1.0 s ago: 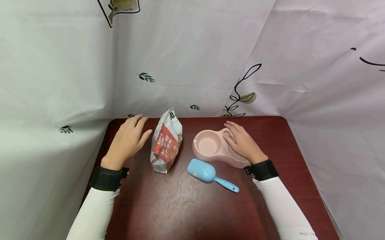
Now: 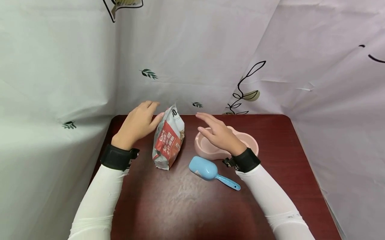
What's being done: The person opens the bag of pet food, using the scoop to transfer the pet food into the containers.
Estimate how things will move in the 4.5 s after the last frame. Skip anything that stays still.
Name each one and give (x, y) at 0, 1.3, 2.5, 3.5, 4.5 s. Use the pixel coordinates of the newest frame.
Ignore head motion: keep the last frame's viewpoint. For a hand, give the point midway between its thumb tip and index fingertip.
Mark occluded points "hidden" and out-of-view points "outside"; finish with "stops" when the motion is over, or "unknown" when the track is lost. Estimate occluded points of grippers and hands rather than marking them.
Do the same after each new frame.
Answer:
left hand: (161, 110) (171, 110) (170, 106) (172, 108) (174, 109)
right hand: (198, 122) (176, 116) (172, 114) (174, 111) (177, 108)

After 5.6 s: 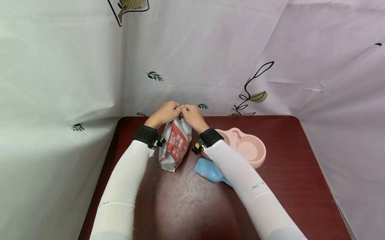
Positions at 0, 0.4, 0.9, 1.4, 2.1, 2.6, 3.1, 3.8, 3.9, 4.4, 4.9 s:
left hand: (178, 110) (177, 110) (177, 109) (177, 109) (173, 120) (171, 121) (170, 119) (167, 118) (167, 118) (171, 115) (171, 113)
right hand: (184, 111) (187, 112) (183, 116) (181, 120) (181, 122) (187, 124) (197, 123) (201, 120) (198, 121) (195, 124) (202, 135)

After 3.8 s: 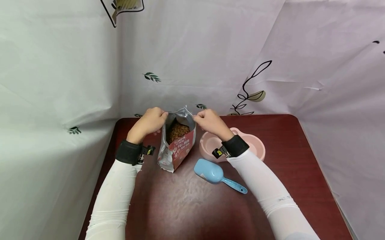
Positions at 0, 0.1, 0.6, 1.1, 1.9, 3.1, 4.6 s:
red and white pet food bag: (177, 141) (177, 140) (178, 141) (179, 140) (171, 135) (168, 135) (168, 136)
left hand: (165, 119) (165, 119) (169, 116) (169, 114) (166, 111) (175, 118) (177, 121)
right hand: (199, 121) (196, 122) (193, 125) (200, 136) (187, 135) (186, 145) (228, 168)

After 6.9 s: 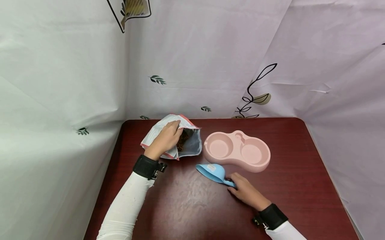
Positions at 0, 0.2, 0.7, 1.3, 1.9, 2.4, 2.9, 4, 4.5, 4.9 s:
blue plastic scoop: (216, 175) (216, 175) (215, 171) (218, 162) (220, 153) (210, 151) (202, 145) (190, 144) (187, 145) (185, 145)
right hand: (228, 185) (228, 186) (229, 186) (230, 180) (233, 170) (224, 167) (215, 157) (199, 149) (195, 149) (191, 150)

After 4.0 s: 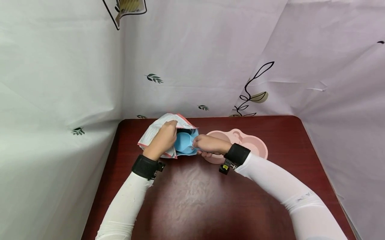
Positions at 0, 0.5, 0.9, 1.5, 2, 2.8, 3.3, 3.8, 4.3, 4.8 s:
blue plastic scoop: (187, 143) (185, 144) (183, 144) (180, 143) (181, 143) (187, 143) (193, 146) (207, 149) (228, 148) (231, 150)
right hand: (197, 148) (193, 148) (188, 149) (183, 149) (184, 149) (197, 151) (208, 154) (225, 157) (246, 158) (248, 157)

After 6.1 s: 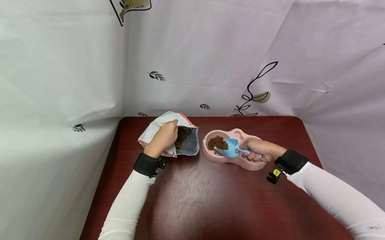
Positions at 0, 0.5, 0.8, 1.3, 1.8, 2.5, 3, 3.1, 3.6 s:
blue plastic scoop: (232, 149) (234, 147) (236, 145) (233, 143) (227, 141) (206, 146) (194, 145) (192, 144) (190, 143)
right hand: (242, 153) (247, 152) (249, 150) (247, 147) (244, 149) (223, 155) (207, 151) (205, 150) (199, 148)

